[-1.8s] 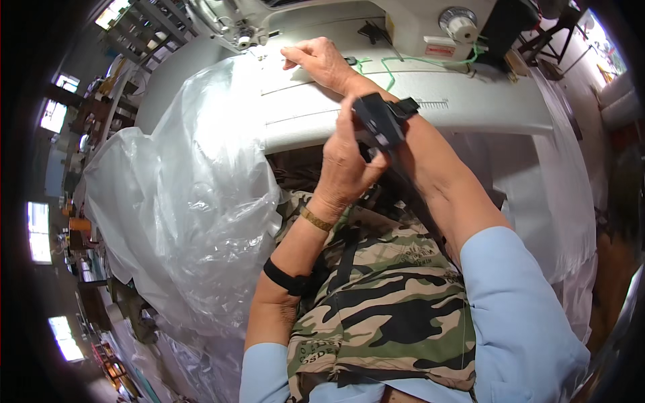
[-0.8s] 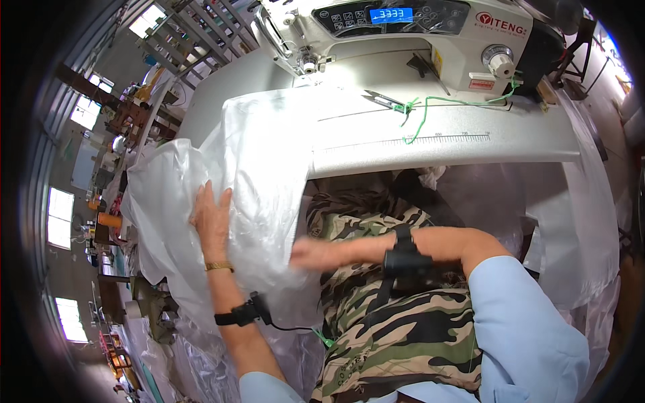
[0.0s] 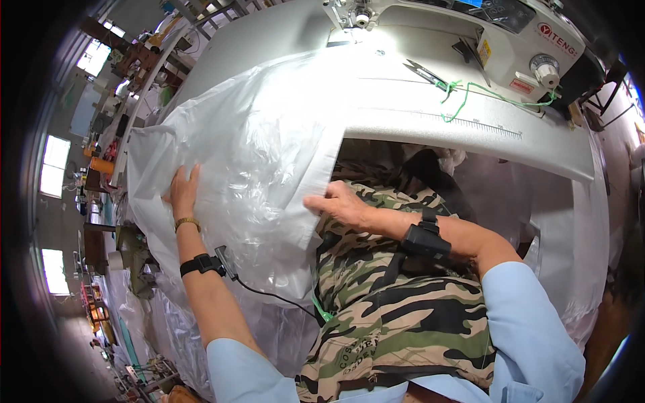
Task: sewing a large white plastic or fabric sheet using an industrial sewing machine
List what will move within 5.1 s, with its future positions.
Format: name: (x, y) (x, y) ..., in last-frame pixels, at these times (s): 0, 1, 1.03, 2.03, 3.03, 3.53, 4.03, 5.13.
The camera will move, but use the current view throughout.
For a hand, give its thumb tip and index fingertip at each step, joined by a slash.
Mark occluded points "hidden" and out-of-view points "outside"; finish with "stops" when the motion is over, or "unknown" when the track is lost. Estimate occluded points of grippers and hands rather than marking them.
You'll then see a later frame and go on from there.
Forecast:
large white sheet with clear plastic layer: (247, 171) (253, 198) (251, 201) (267, 203) (264, 183) (247, 200) (237, 214) (251, 193)
right hand: (307, 200)/(316, 211) (330, 185)/(333, 169) (323, 174)/(329, 161) (346, 267)/(345, 272) (367, 256)/(377, 250) (352, 231)/(342, 219) (359, 144)/(350, 138) (352, 83)/(347, 74)

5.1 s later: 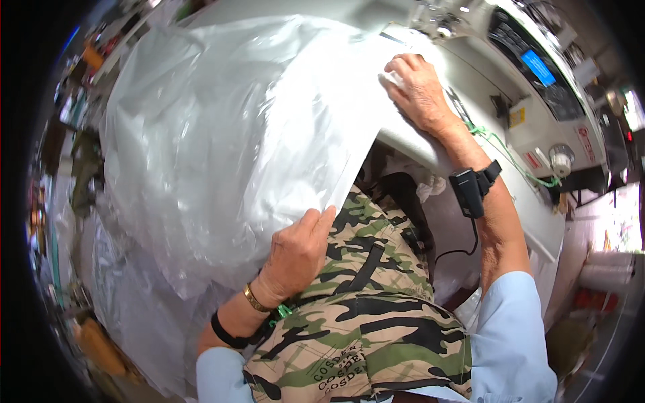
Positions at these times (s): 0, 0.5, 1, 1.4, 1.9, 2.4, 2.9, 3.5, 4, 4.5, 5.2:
large white sheet with clear plastic layer: (247, 146) (267, 100) (263, 70) (262, 83) (246, 109) (260, 121) (262, 132) (266, 141) (265, 140) (293, 61) (248, 134)
left hand: (319, 237)/(332, 207) (328, 194)/(341, 181) (367, 94)/(364, 98) (348, 71)/(349, 57) (298, 73)/(288, 53) (283, 82)/(277, 60) (306, 181)/(300, 165) (338, 220)/(338, 220) (335, 228)/(328, 232) (313, 156)/(316, 153) (310, 230)/(316, 223)
right hand: (390, 82)/(390, 72) (377, 92)/(392, 74) (382, 89)/(386, 68) (399, 85)/(394, 67) (342, 169)/(352, 171) (322, 264)/(310, 264) (347, 254)/(332, 248) (341, 267)/(332, 257) (312, 275)/(321, 268) (209, 175)/(202, 157) (386, 109)/(376, 99)

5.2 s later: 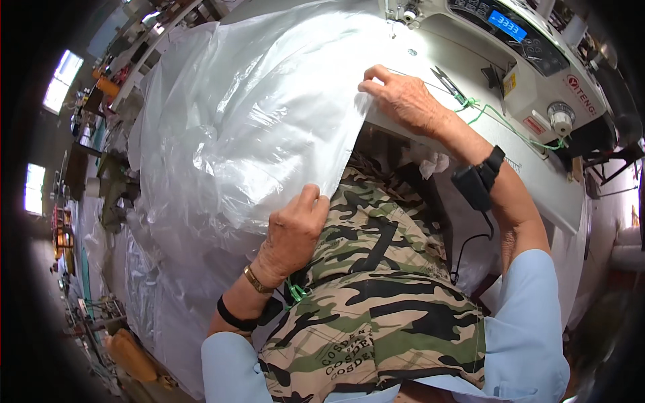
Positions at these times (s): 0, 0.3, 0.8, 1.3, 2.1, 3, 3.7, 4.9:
large white sheet with clear plastic layer: (257, 131) (255, 134) (279, 107) (286, 84) (272, 82) (265, 98) (285, 110) (287, 147)
left hand: (318, 210)/(323, 203) (326, 220)/(340, 191) (333, 206)/(345, 193) (341, 161)/(346, 160) (356, 72)/(361, 65) (293, 93)/(280, 91) (287, 110)/(287, 91) (359, 215)/(353, 216)
right hand: (378, 95)/(368, 88) (375, 90)/(374, 86) (367, 88)/(367, 75) (368, 86)/(379, 68) (381, 75)/(374, 60) (323, 165)/(324, 161) (363, 221)/(349, 212) (354, 256)/(365, 252)

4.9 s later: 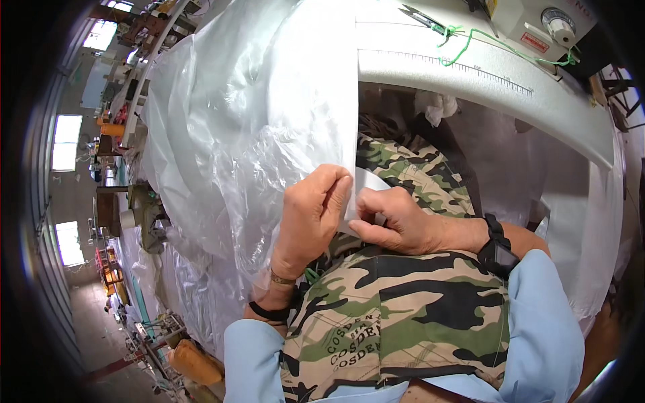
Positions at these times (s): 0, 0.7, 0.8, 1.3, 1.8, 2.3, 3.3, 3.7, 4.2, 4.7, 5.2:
large white sheet with clear plastic layer: (257, 131) (237, 80) (241, 93) (232, 125) (233, 141) (233, 141) (250, 81) (243, 70) (240, 72) (243, 84) (231, 78)
left hand: (348, 179)/(344, 182) (278, 171)/(276, 175) (299, 184)/(298, 190) (330, 200)/(328, 202) (332, 195)/(332, 190) (334, 198)/(333, 188) (334, 177)/(347, 160) (315, 109)/(327, 102) (325, 31)/(328, 24) (346, 173)/(345, 158) (210, 151)/(208, 148)
right hand: (353, 225)/(367, 218) (245, 173)/(234, 156) (260, 175)/(251, 159) (354, 67)/(345, 64) (339, 40)/(316, 41) (360, 35)/(350, 35) (344, 36)/(353, 26) (335, 48)/(345, 18) (342, 30)/(340, 10) (335, 42)/(350, 32) (319, 105)/(316, 96)

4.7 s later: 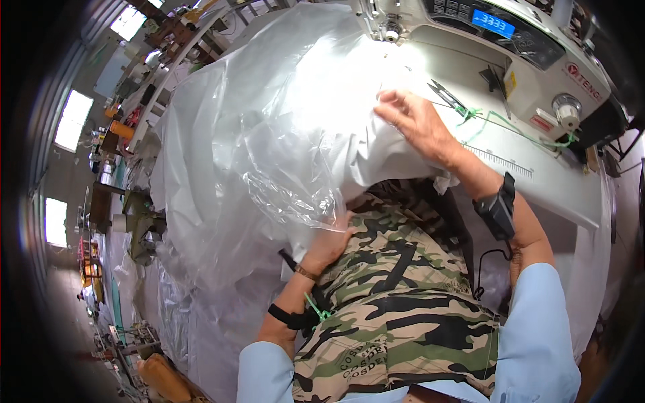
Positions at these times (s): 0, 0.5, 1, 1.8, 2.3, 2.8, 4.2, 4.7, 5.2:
large white sheet with clear plastic layer: (277, 136) (255, 117) (264, 135) (271, 154) (268, 161) (284, 151) (278, 177) (282, 195) (289, 194)
left hand: (355, 230)/(355, 216) (224, 186)/(221, 182) (384, 255)/(390, 242) (286, 181)/(274, 170) (310, 204)/(307, 186) (309, 210)/(307, 190) (349, 239)/(359, 209) (362, 213)/(360, 202) (359, 210)/(356, 208)
right hand: (372, 114)/(382, 101) (343, 169)/(339, 157) (342, 169)/(349, 172) (392, 216)/(393, 222) (350, 197)/(354, 180) (351, 211)/(350, 208) (372, 218)/(373, 224) (379, 196)/(368, 209) (375, 219)/(376, 225)

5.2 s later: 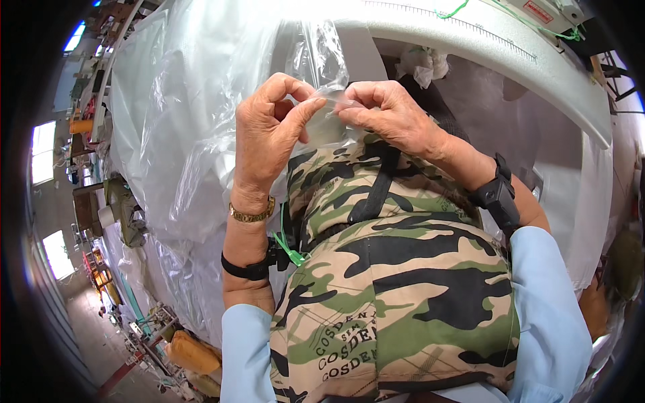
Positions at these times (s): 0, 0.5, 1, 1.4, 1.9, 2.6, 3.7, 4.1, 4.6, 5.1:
large white sheet with clear plastic layer: (222, 101) (222, 81) (219, 71) (229, 66) (230, 75) (232, 92) (232, 96) (228, 95) (226, 101) (230, 106)
left hand: (318, 102)/(312, 101) (320, 110)/(325, 99) (325, 111)/(324, 105) (323, 112)/(325, 106) (346, 118)/(349, 105) (355, 121)/(350, 115) (351, 141)/(356, 134) (372, 159)/(369, 140) (259, 151)/(253, 133) (211, 162)/(214, 161)
right hand: (341, 112)/(344, 121) (340, 73)/(341, 64) (380, 78)/(387, 65) (352, 98)/(351, 110) (359, 103)/(345, 115) (359, 100)/(353, 126) (366, 86)/(360, 126) (353, 102)/(345, 125) (363, 98)/(349, 116) (374, 95)/(361, 117)

